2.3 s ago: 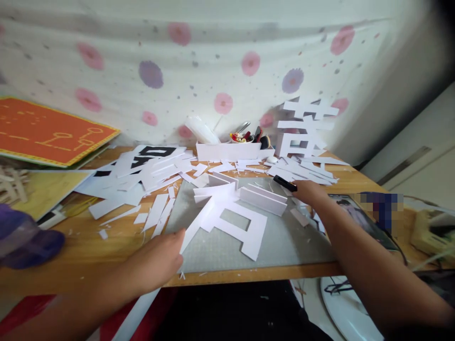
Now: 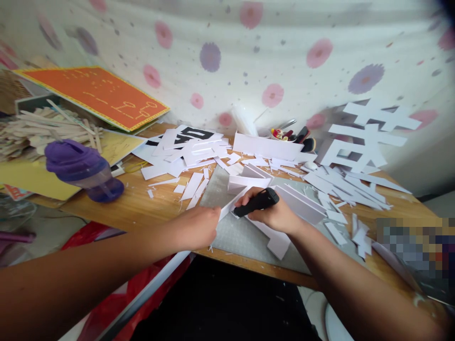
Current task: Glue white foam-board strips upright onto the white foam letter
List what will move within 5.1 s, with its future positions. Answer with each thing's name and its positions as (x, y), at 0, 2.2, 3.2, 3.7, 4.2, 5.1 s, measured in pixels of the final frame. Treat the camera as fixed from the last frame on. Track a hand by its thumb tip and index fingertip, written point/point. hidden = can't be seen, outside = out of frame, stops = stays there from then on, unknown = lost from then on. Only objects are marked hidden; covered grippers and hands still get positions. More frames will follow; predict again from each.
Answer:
long white foam-board strip: (178, 260) (181, 275) hidden hidden (193, 137) (204, 138)
black utility knife: (256, 203) (329, 195) stops
small white foam-board piece: hidden hidden (328, 205) (285, 204) (283, 199) (269, 182)
left hand: (208, 227)/(213, 225) (203, 249)/(220, 246) unknown
right hand: (247, 216)/(245, 205) (272, 269)/(262, 205) (312, 227)/(309, 189) (277, 216)/(280, 184) (270, 215)/(285, 178) outside

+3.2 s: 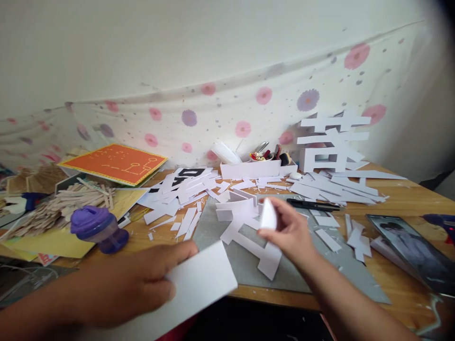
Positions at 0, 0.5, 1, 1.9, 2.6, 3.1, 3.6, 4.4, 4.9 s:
small white foam-board piece: (268, 217) (259, 222) (260, 218) (241, 206) (239, 199) (231, 198) stops
blue hot glue gun: (442, 224) (442, 224) (442, 224) (442, 224) outside (268, 188) (271, 200) stops
right hand: (255, 238)/(256, 206) (253, 236)/(252, 205) (252, 236)/(256, 198) outside outside (260, 204)/(260, 202) (260, 211)/(262, 218) stops

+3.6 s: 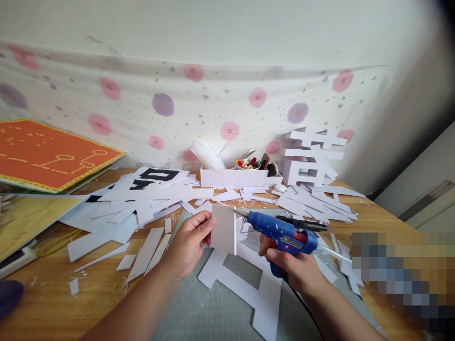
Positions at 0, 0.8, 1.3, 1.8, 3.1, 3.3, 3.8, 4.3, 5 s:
small white foam-board piece: (224, 228) (222, 229) (222, 228) (220, 226) (213, 218) (212, 217) (209, 215) stops
blue hot glue gun: (284, 235) (285, 236) (283, 237) (282, 238) (277, 246) (277, 246) stops
left hand: (216, 219)/(212, 231) (217, 219)/(210, 232) (215, 218)/(211, 228) (213, 217)/(210, 227) (208, 213)/(203, 220) (207, 212)/(203, 220) (205, 211)/(204, 213) (204, 210)/(200, 217) (204, 211)/(200, 217)
right hand: (266, 250)/(265, 256) (267, 249)/(267, 253) (266, 250)/(268, 257) (264, 254)/(263, 255) (261, 260)/(262, 260) (261, 261)/(263, 261) (262, 264)/(262, 260) (261, 264)/(258, 265) (261, 263)/(263, 265)

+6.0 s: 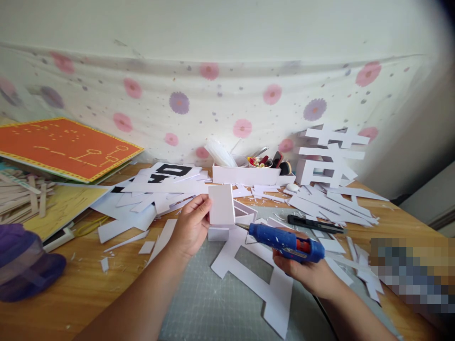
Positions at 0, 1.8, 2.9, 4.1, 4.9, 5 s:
small white foam-board piece: (221, 205) (228, 220) (234, 239) hidden hidden hidden
blue hot glue gun: (287, 244) (453, 254) hidden hidden hidden hidden
left hand: (216, 200)/(214, 203) (233, 212)/(225, 205) (233, 233)/(227, 241) (226, 245)/(222, 250) (230, 249)/(221, 254) (228, 248)/(219, 255)
right hand: (275, 259)/(279, 263) outside (250, 231)/(239, 225) (232, 236)/(226, 239) stops

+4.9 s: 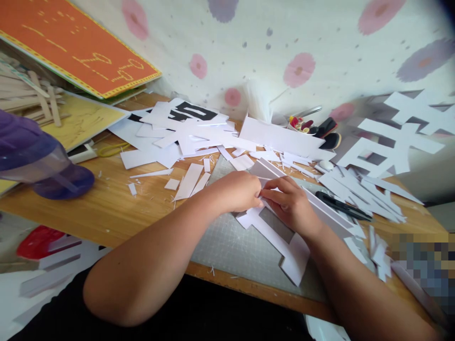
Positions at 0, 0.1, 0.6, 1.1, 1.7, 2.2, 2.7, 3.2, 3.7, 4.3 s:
small white foam-board piece: hidden hidden (245, 206) hidden hidden hidden (252, 203) (249, 204) (253, 202) (257, 194)
left hand: (261, 205)/(250, 207) (260, 205)/(249, 208) (248, 188)/(241, 197) (254, 209)/(242, 214) (252, 211)/(244, 214) (254, 212)/(243, 213) (253, 205)/(242, 208) (249, 192)/(250, 199) (258, 206)/(244, 212) (255, 205)/(244, 205)
right hand: (265, 195)/(256, 196) (266, 196)/(256, 195) (271, 196)/(256, 197) (268, 194)/(252, 194) (262, 196)/(252, 195) (262, 195)/(252, 194) (266, 192)/(263, 192) (267, 195)/(261, 194) (265, 195)/(261, 195) (275, 186)/(274, 186)

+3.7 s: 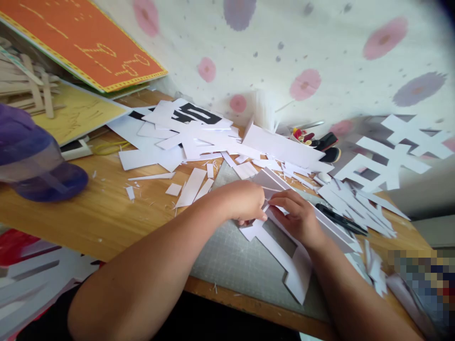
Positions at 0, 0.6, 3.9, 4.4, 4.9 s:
small white foam-board piece: (260, 214) (265, 206) (260, 208) (259, 208) (260, 212)
blue hot glue gun: hidden hidden hidden (328, 213) outside
left hand: (266, 219)/(252, 224) (262, 217)/(252, 217) (259, 215)/(250, 218) (258, 214)/(249, 216) (261, 214)/(249, 215)
right hand: (271, 206)/(269, 207) (284, 198)/(282, 198) unknown

